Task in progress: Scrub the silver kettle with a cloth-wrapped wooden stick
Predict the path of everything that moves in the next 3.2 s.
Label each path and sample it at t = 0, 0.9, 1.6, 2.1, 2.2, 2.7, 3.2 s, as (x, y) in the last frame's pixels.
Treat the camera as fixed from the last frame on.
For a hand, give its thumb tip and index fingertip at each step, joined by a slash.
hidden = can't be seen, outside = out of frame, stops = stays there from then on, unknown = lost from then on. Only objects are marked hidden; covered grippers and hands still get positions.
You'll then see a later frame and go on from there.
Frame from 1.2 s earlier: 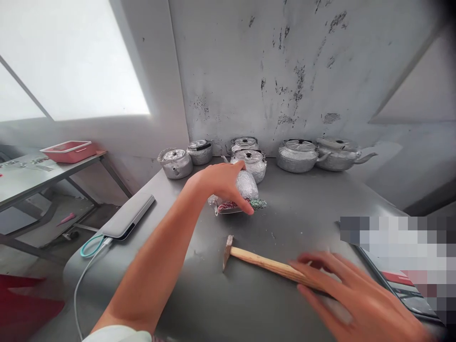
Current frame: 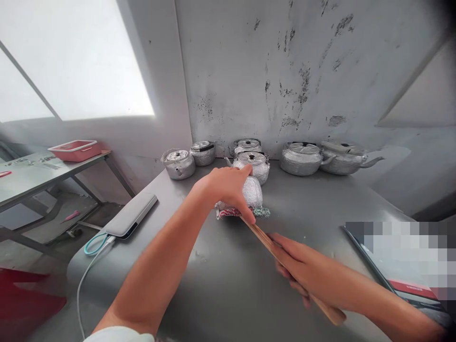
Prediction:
wooden-handled hammer: hidden (270, 260) (270, 244) (267, 244) (268, 245) (269, 244) (269, 238)
left hand: (254, 227)/(251, 178) (255, 224)/(253, 177) (257, 218)/(252, 176) (261, 220)/(253, 174) (261, 220)/(253, 175) (263, 215)/(253, 178) (267, 210)/(246, 180)

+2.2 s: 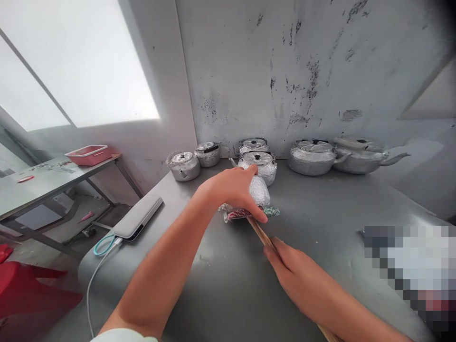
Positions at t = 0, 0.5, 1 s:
left hand: (267, 224)/(258, 176) (269, 219)/(258, 180) (273, 214)/(251, 182)

